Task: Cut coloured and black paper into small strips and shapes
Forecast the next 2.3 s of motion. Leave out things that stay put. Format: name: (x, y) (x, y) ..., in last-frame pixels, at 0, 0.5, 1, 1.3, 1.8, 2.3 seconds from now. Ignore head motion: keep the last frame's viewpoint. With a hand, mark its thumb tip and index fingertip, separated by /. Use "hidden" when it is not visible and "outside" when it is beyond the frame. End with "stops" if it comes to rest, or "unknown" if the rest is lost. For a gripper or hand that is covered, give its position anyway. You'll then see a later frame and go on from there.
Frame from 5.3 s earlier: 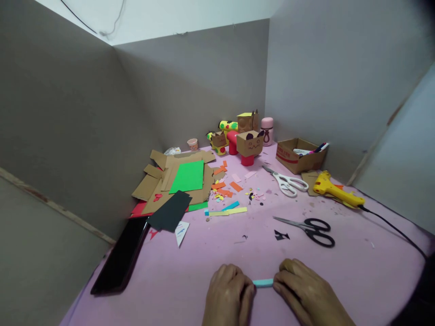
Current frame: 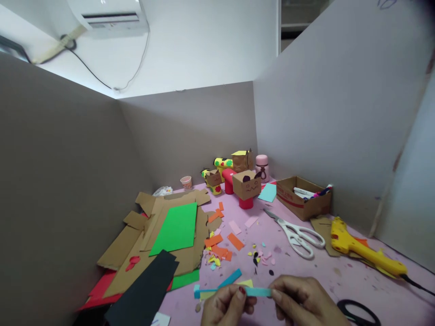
light blue paper strip: hidden (255, 280) (255, 295) (254, 296) (251, 297) (235, 286)

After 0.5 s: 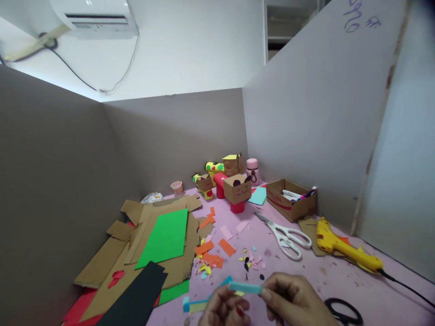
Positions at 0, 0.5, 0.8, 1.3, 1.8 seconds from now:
light blue paper strip: (246, 288) (245, 304) (244, 305) (241, 306) (226, 296)
right hand: (256, 291)/(261, 309) (252, 305)/(262, 324) (256, 304)/(262, 324) (255, 307)/(260, 319) (320, 300)/(308, 291)

